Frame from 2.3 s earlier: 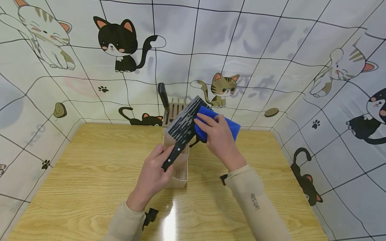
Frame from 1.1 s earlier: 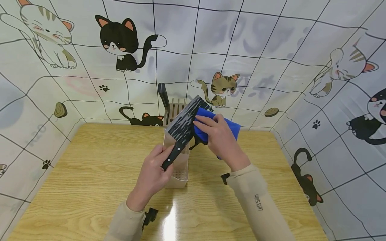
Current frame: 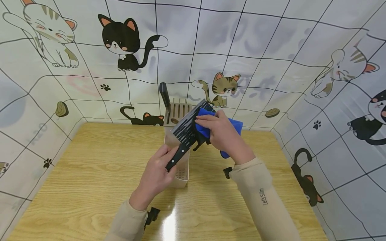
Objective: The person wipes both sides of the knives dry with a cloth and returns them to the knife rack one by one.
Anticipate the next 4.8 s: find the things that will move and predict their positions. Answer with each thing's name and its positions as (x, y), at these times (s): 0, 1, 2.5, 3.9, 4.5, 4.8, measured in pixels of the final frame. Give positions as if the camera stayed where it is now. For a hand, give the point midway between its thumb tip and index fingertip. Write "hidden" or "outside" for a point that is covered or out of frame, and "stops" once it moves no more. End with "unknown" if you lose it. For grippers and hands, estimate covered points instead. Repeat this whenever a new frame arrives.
blue cloth with black edging: (218, 130) (222, 122) (215, 125) (209, 135) (201, 142) (199, 145)
right hand: (206, 122) (213, 111) (204, 117) (197, 131) (186, 145) (184, 149)

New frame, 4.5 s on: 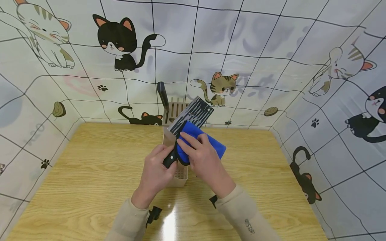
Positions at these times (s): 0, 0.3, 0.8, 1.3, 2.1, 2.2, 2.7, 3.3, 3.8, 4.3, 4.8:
black-handled cleaver with patterned blade: (185, 129) (184, 128) (186, 129) (186, 130) (186, 129) (186, 129) (185, 129) (184, 130) (178, 139) (183, 131) (182, 132)
blue cloth with black edging: (199, 142) (197, 145) (201, 142) (208, 135) (220, 125) (221, 124) (215, 124) (203, 129) (193, 134) (189, 137) (194, 132)
right hand: (185, 145) (183, 149) (187, 145) (195, 135) (211, 118) (212, 116) (209, 116) (194, 125) (183, 133) (178, 139) (183, 131)

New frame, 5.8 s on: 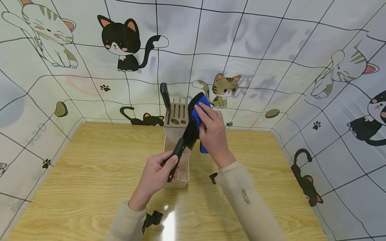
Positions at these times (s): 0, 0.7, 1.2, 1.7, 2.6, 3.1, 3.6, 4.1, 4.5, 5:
black-handled cleaver with patterned blade: (188, 133) (186, 129) (183, 127) (186, 129) (186, 129) (183, 127) stops
blue cloth with black edging: (203, 120) (205, 127) (204, 134) (210, 129) (215, 124) (207, 133) (202, 136) (198, 137) stops
left hand: (181, 161) (177, 155) stops
right hand: (202, 112) (200, 118) (195, 126) (203, 120) (207, 116) (198, 127) (192, 131) (183, 138) (183, 139) (194, 129)

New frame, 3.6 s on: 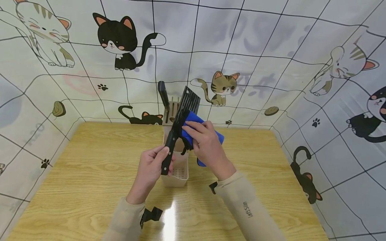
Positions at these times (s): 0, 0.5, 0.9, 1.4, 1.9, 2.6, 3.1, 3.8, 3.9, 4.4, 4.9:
black-handled cleaver with patterned blade: (180, 125) (179, 125) (179, 125) (181, 128) (181, 129) (183, 129) (185, 131) (188, 133) stops
blue cloth with black edging: (200, 135) (196, 136) (195, 135) (197, 135) (198, 138) (196, 136) (200, 135) (206, 126) (207, 125) (212, 118) (206, 123)
left hand: (173, 152) (173, 152) (173, 152) (173, 153) (174, 155) (174, 154) (177, 156) stops
right hand: (190, 130) (181, 137) (181, 138) (192, 128) (193, 130) (184, 137) (195, 127) (202, 114) (203, 112) (208, 106) (200, 113)

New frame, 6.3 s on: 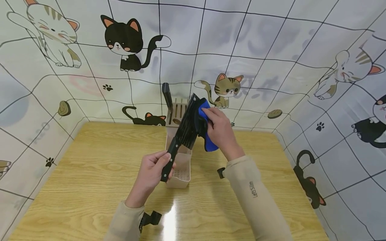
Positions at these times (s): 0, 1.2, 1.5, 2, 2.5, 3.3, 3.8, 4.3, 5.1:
blue cloth with black edging: (210, 124) (197, 138) (195, 142) (198, 142) (201, 137) (206, 123) (210, 120) (207, 128) (202, 142)
left hand: (175, 157) (174, 155) (173, 155) (176, 158) (177, 159) (178, 164) (181, 159) (180, 155) (181, 153)
right hand: (207, 113) (187, 137) (182, 145) (186, 143) (192, 132) (205, 112) (211, 109) (205, 119) (189, 140)

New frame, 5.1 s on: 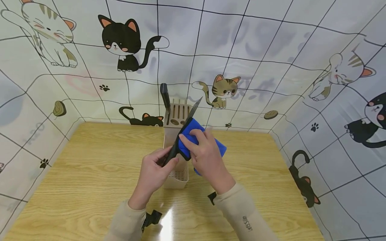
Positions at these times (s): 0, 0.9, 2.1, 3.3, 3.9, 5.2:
blue cloth with black edging: (200, 143) (212, 136) (213, 127) (198, 132) (211, 123) (200, 142)
right hand: (187, 141) (200, 131) (208, 114) (190, 128) (205, 114) (187, 148)

